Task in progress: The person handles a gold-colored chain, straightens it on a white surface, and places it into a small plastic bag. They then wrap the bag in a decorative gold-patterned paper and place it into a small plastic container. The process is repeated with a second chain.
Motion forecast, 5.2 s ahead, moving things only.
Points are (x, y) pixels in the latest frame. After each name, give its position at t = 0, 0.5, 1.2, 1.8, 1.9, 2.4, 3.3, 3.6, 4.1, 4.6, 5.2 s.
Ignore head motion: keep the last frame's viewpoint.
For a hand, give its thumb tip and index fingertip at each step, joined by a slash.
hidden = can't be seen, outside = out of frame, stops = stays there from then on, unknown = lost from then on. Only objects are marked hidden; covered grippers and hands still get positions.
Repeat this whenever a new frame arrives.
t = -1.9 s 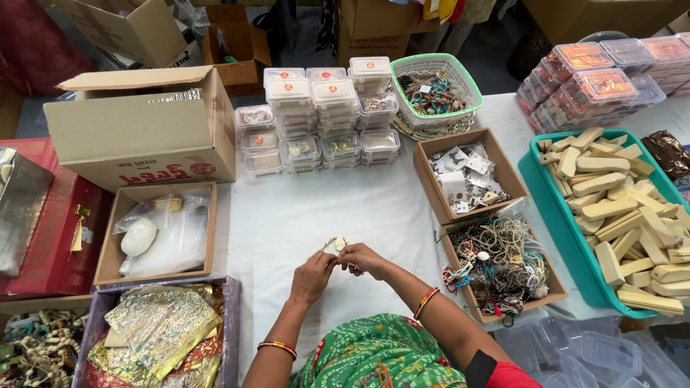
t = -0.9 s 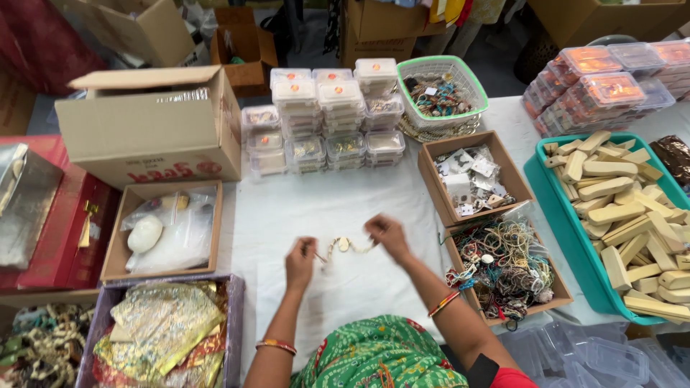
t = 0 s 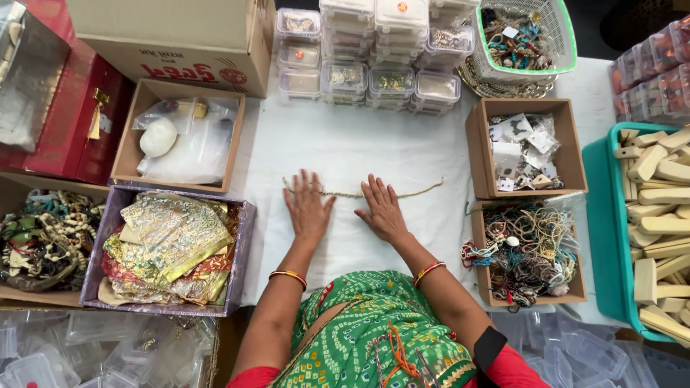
gold chain with white pendant: (359, 196) (370, 188) (371, 189) (369, 189) (361, 189) (360, 188) (360, 195) (369, 189) (371, 192) (345, 202) (342, 211)
left hand: (335, 197)/(312, 172) (312, 198)/(292, 177) (299, 197)/(293, 197) (309, 189)/(320, 176) (317, 183)/(317, 182) (316, 192)/(309, 185) (295, 204)/(292, 201) (302, 204)/(299, 199) (332, 195)/(331, 195) (338, 196)/(345, 189) (330, 186)/(329, 183)
right hand: (356, 212)/(364, 182) (444, 186)/(443, 185) (410, 189)/(398, 183) (384, 192)/(387, 176) (361, 200)/(364, 180) (363, 201)/(361, 184) (417, 189)/(417, 187) (426, 179)/(421, 177) (339, 208)/(335, 185) (342, 212)/(343, 210) (342, 220)/(338, 219)

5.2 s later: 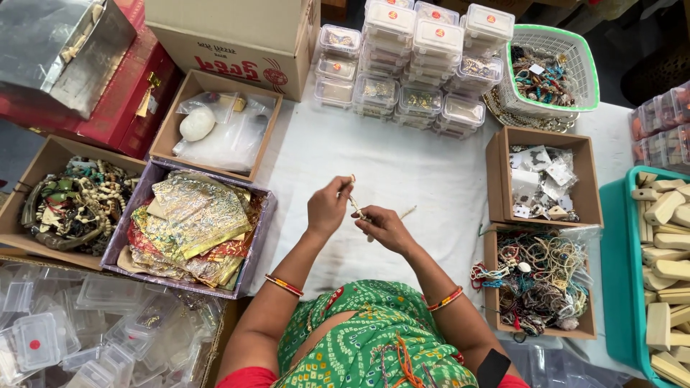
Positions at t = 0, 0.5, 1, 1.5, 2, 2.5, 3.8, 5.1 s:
gold chain with white pendant: (359, 211) (369, 213) (362, 206) (361, 202) (361, 204) (373, 211) (352, 190) (367, 217)
left hand: (351, 185)/(350, 183) (367, 209)/(371, 215) (352, 186)/(363, 183) (347, 186)/(356, 184) (359, 199)/(358, 191) (369, 210)/(373, 209) (353, 188)/(355, 184) (372, 225)/(365, 218)
right hand: (358, 220)/(354, 219) (378, 202)/(379, 194) (375, 202)/(365, 201) (358, 213)/(359, 213) (362, 213)/(357, 214) (374, 213)/(377, 204) (356, 227)/(356, 223) (369, 209)/(371, 207)

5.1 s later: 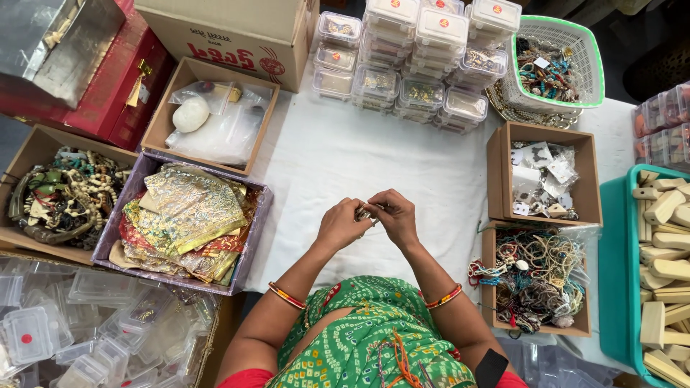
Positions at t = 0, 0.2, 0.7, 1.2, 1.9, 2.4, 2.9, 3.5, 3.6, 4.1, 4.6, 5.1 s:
gold chain with white pendant: (365, 213) (372, 210) (373, 208) (371, 193) (370, 207) (363, 206) (366, 209) (369, 207) (368, 206) (375, 208) (365, 200) (378, 192)
left hand: (370, 223)/(364, 215) (366, 213)/(365, 202) (366, 205)/(372, 187) (368, 184)/(370, 180) (373, 194)/(379, 199) (370, 196)/(369, 204) (368, 200)/(370, 199) (368, 207)/(369, 202) (367, 203)/(368, 197) (372, 200)/(376, 200) (366, 188)/(362, 188) (368, 190)/(369, 186)
right hand: (368, 206)/(370, 204) (371, 203)/(373, 202) (380, 193)/(375, 196) (376, 181)/(377, 183) (372, 187)/(371, 168) (371, 187)/(369, 181) (370, 194)/(370, 190) (380, 192)/(378, 188) (386, 192)/(385, 189) (377, 189)/(368, 184) (373, 194)/(368, 185) (382, 186)/(382, 178)

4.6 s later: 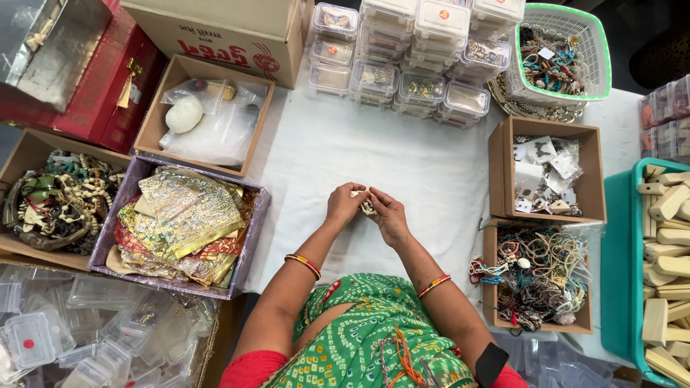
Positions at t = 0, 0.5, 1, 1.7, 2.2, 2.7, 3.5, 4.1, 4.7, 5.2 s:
gold chain with white pendant: (367, 203) (380, 195) (380, 196) (392, 197) (389, 194) (389, 196) (385, 204) (376, 209) (377, 199) (376, 198)
left hand: (367, 192)/(364, 191) (369, 194)/(370, 189) (372, 193)/(371, 192) (242, 133)/(238, 126) (219, 121)/(218, 117) (206, 124)/(207, 114) (351, 189)/(352, 190) (369, 192)/(366, 186) (355, 195)/(364, 187) (358, 200)/(371, 186)
right hand: (375, 197)/(369, 188) (384, 189)/(384, 180) (385, 187)/(385, 177) (400, 192)/(396, 184) (397, 191)/(392, 184) (397, 192)/(393, 183) (390, 198)/(386, 192) (379, 205)/(376, 194) (378, 197)/(374, 186) (380, 194)/(381, 184)

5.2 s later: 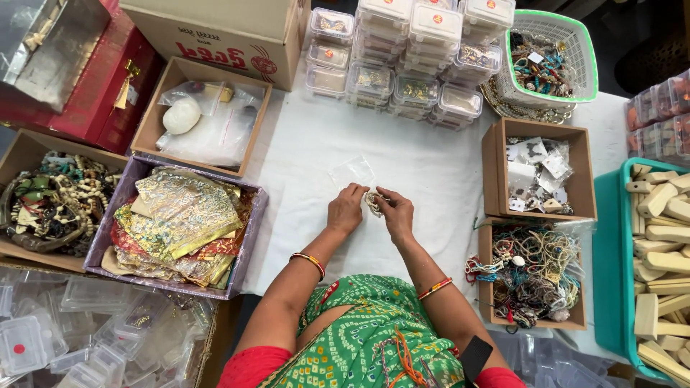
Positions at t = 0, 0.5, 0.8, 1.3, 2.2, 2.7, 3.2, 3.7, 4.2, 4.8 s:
gold chain with white pendant: (373, 203) (374, 207) (372, 217) (378, 215) (356, 195) (361, 192) (361, 188) (376, 177) (361, 183) (365, 192)
small clear plastic bag: (354, 178) (355, 182) (355, 180) (357, 184) (356, 187) (360, 185) (359, 183) (376, 170) (361, 196) (364, 204)
left hand: (355, 204)/(368, 191) (364, 208)/(375, 193) (367, 212)/(375, 194) (371, 216)/(382, 203) (361, 219)/(370, 211) (354, 211)/(360, 204) (355, 211)/(360, 202) (364, 158)/(363, 159) (336, 231)/(339, 214) (347, 221)/(347, 207)
right hand: (376, 199)/(377, 189) (375, 199)/(375, 195) (377, 203)/(370, 199) (381, 206)/(390, 202) (369, 220)/(380, 196) (372, 208)/(378, 190) (377, 205)/(381, 192) (395, 167)/(394, 165) (394, 223)/(396, 218) (385, 222)/(382, 211)

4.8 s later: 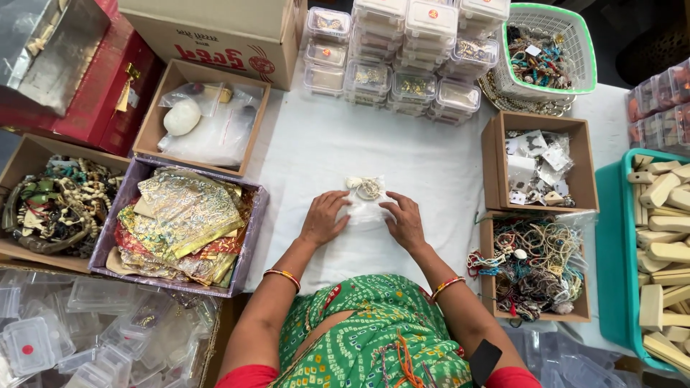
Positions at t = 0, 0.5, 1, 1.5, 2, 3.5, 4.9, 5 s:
gold chain with white pendant: (365, 188) (368, 186) (369, 192) (381, 192) (400, 185) (400, 188) hidden hidden
small clear plastic bag: (365, 199) (368, 188) (370, 190) (381, 190) (401, 182) (402, 185) hidden hidden
gold-patterned paper pouch: (190, 206) (190, 206) (190, 206) (190, 206) (194, 199) (239, 164) (345, 169) (345, 169)
left hand: (348, 217)/(349, 203) (360, 191)/(355, 189) (361, 185)/(352, 175) (348, 178)/(343, 164) (204, 238)/(210, 227) (262, 154)/(261, 153) (356, 207)/(366, 191) (356, 206)/(365, 191)
right hand: (386, 217)/(383, 206) (381, 190)/(385, 193) (380, 189)/(389, 176) (382, 188)/(383, 184) (407, 182)/(411, 181) (407, 185)/(409, 185) (369, 201)/(373, 199) (367, 211)/(370, 202)

